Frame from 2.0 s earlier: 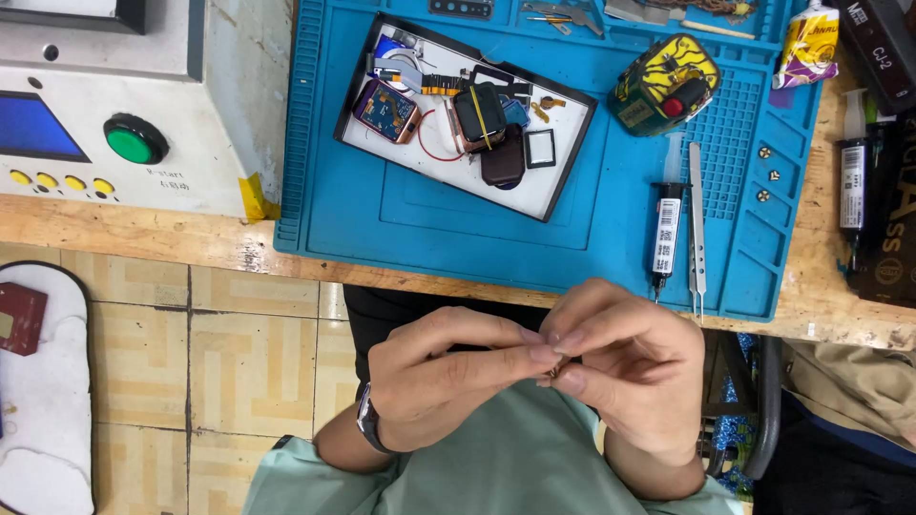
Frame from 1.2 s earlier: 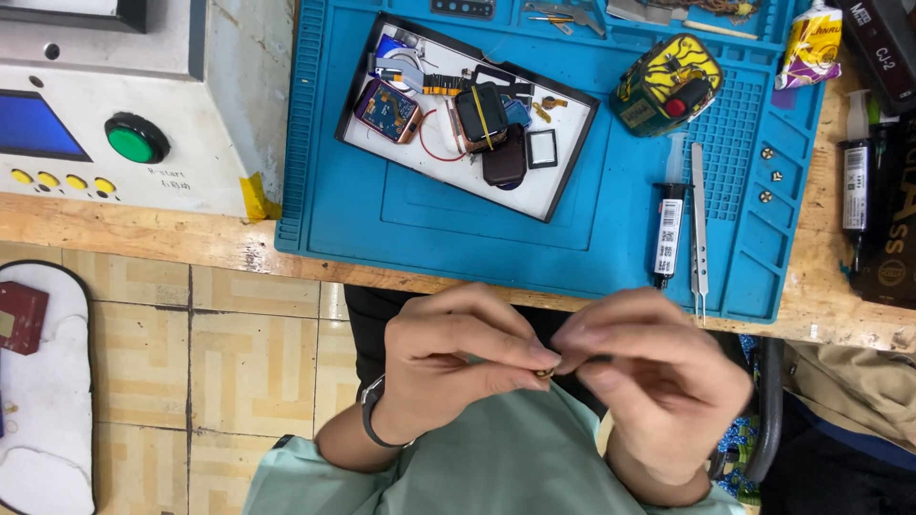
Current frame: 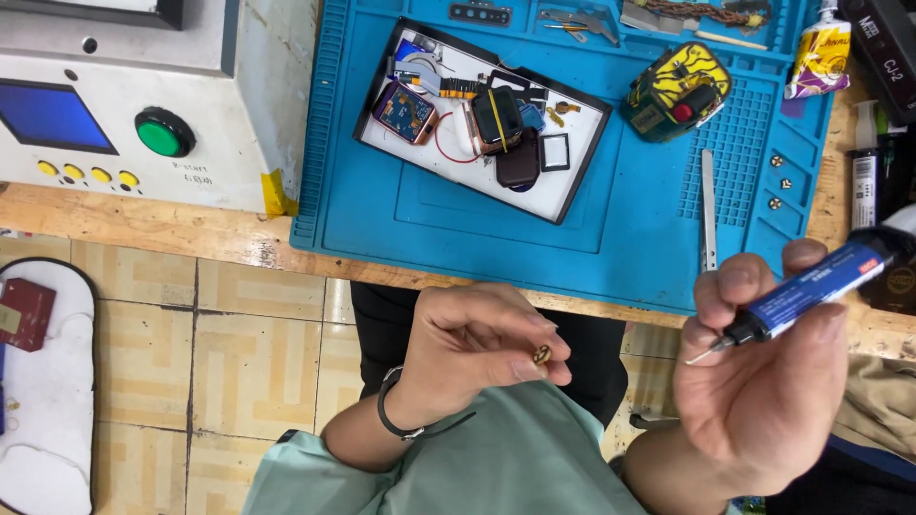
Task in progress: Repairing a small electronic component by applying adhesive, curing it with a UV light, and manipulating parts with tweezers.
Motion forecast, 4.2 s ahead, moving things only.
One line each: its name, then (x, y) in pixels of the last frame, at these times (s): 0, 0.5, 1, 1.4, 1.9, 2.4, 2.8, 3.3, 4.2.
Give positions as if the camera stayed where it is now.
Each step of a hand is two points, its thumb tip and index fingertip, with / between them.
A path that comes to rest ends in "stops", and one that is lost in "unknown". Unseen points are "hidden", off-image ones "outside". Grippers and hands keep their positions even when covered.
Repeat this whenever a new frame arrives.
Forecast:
small round gold component: (541, 353) (565, 379) (564, 393) (565, 388) stops
adhesive syringe with blue label: (819, 283) (793, 394) (782, 429) (775, 439) (762, 429) (764, 428) (764, 426) stops
left hand: (540, 373)/(545, 331) (563, 400)/(565, 368) (556, 406)/(566, 376) (561, 405)/(566, 370) (560, 404)/(562, 370) (566, 404)/(565, 371) (564, 402)/(567, 373) (570, 405)/(570, 374) (572, 406)/(563, 369)
right hand: (823, 316)/(796, 265) (762, 427)/(746, 375) (725, 451)/(735, 395) (704, 465)/(726, 409) (708, 448)/(721, 395) (705, 455)/(723, 393) (701, 451)/(723, 396) (723, 443)/(721, 393) (701, 446)/(715, 385)

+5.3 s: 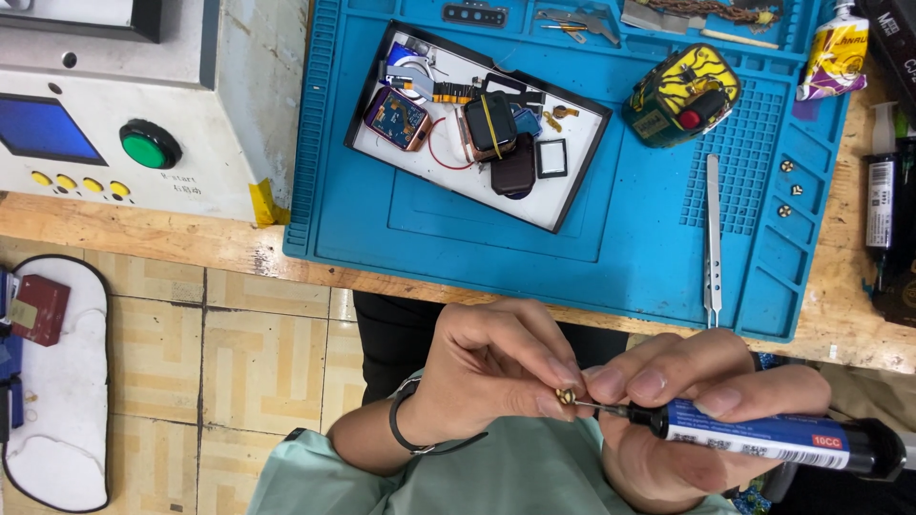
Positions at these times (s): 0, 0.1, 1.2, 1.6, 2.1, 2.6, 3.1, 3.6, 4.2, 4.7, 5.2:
adhesive syringe with blue label: (761, 435) (763, 433) (757, 412) (759, 411) (761, 425) (766, 428) (763, 428) (764, 427) (762, 421) (767, 423) (768, 426)
left hand: (568, 418)/(560, 378) (567, 416)/(562, 379) (563, 398)/(564, 362) (563, 395)/(568, 362) (563, 401)/(569, 369) (567, 403)/(569, 371) (566, 402)/(567, 370) (564, 403)/(570, 371) (561, 397)/(570, 368) (562, 399)/(566, 368) (569, 406)/(563, 368)
right hand: (707, 462)/(718, 391) (710, 462)/(723, 391) (698, 433)/(714, 372) (702, 434)/(717, 378) (704, 447)/(717, 387) (704, 451)/(721, 391) (697, 457)/(720, 392) (699, 450)/(721, 391) (698, 438)/(717, 379) (704, 444)/(722, 388) (706, 446)/(719, 384)

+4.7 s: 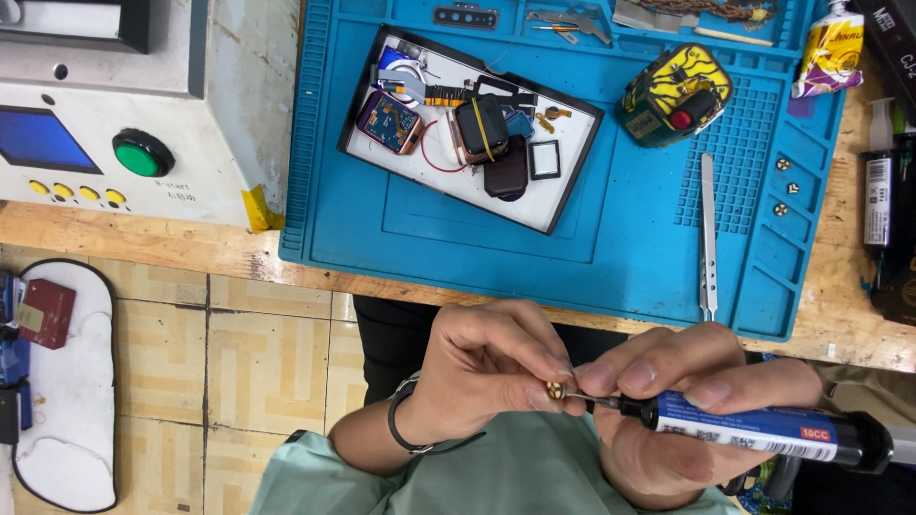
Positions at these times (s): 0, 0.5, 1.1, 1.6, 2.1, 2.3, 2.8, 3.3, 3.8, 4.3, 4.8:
small round gold component: (555, 391) (558, 391) (559, 395) (560, 397) (565, 409) (560, 409) (562, 406) (566, 410) stops
adhesive syringe with blue label: (751, 428) (752, 430) (755, 436) (756, 431) (757, 420) (750, 423) (748, 418) (758, 423) (761, 431) (761, 463) (761, 483)
left hand: (552, 403)/(555, 373) (559, 410)/(553, 372) (559, 415)/(558, 377) (566, 420)/(552, 379) (561, 423)/(553, 386) (557, 426)/(550, 387) (558, 422)/(550, 387) (565, 426)/(553, 392) (567, 430)/(553, 397) (562, 424)/(553, 391) (568, 435)/(549, 397)
right hand: (689, 449)/(709, 392) (690, 451)/(706, 388) (691, 458)/(707, 394) (698, 454)/(707, 389) (724, 456)/(713, 393) (716, 461)/(706, 392) (719, 450)/(698, 391) (726, 449)/(713, 392) (725, 459)/(713, 393) (706, 495)/(719, 416) (701, 501)/(728, 439)

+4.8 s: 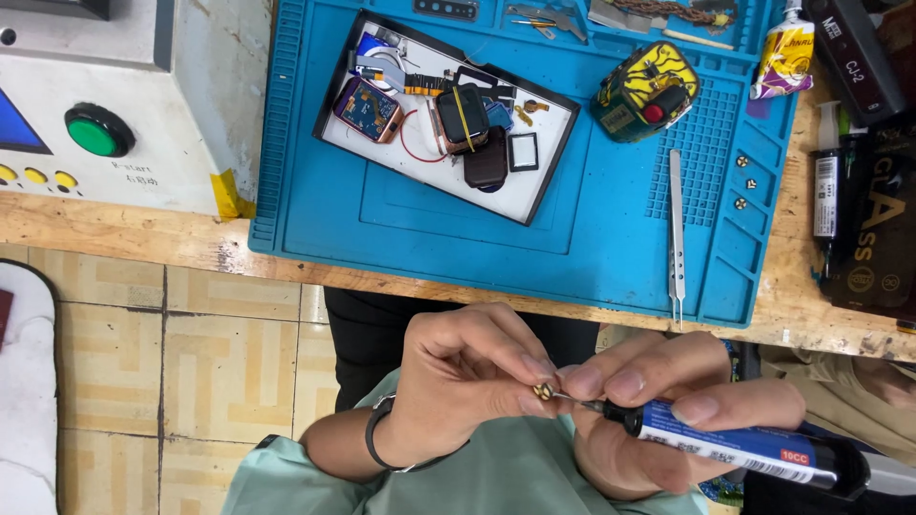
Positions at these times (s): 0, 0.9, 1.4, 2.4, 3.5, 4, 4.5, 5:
small round gold component: (544, 391) (540, 390) (540, 389) (540, 389) (539, 390) (533, 373) (535, 373) (539, 387)
adhesive syringe with blue label: (731, 443) (730, 440) (730, 442) (729, 439) (730, 443) (752, 440) (744, 446) (730, 450)
left hand: (547, 412)/(529, 375) (544, 409)/(530, 376) (542, 407)/(530, 376) (542, 407)/(532, 372) (541, 406)/(529, 373) (529, 388)/(533, 360) (528, 383)/(542, 358) (528, 400)/(543, 371)
right hand: (677, 464)/(699, 406) (675, 462)/(693, 404) (675, 465)/(693, 406) (684, 459)/(696, 403) (667, 466)/(690, 405) (705, 461)/(712, 399) (690, 461)/(711, 400) (678, 465)/(700, 409)

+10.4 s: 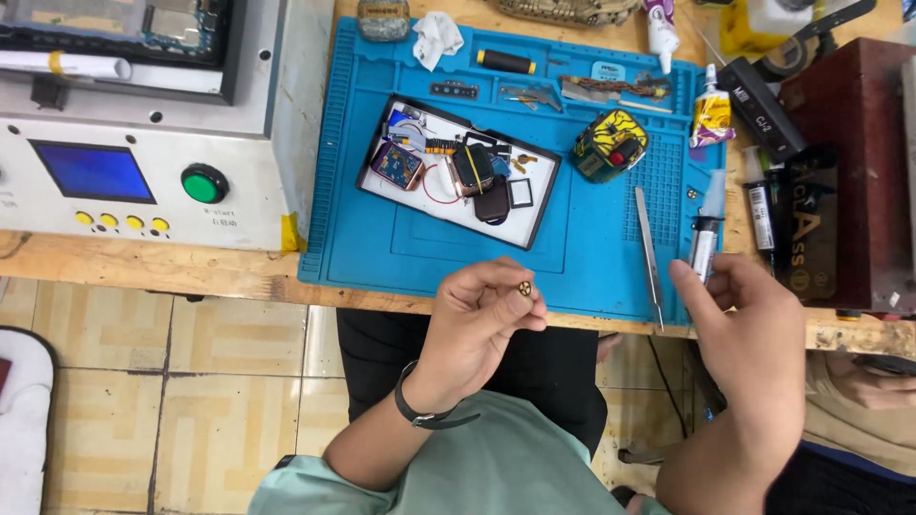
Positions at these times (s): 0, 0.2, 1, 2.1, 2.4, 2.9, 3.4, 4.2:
small round gold component: (525, 288) (506, 271) (522, 202) (534, 222) (537, 222) (546, 232) stops
adhesive syringe with blue label: (706, 243) (683, 248) (713, 260) hidden hidden hidden hidden hidden
green and yellow UV lamp: (610, 146) (610, 146) (644, 95) (616, 194) (614, 201) (611, 209) (607, 213) (602, 209)
left hand: (526, 301)/(528, 279) (505, 284)/(512, 263) (519, 218)/(528, 189) (535, 235)/(537, 210) (538, 233)/(536, 212) (552, 245)/(534, 238) (547, 250)/(533, 231) (544, 249)/(529, 226)
right hand: (678, 270)/(692, 279) (655, 264)/(692, 270) (705, 89)/(687, 37) (695, 215)/(660, 185) (694, 219)/(663, 187) (695, 213)/(662, 191) (686, 214)/(654, 192) (679, 213)/(647, 187)

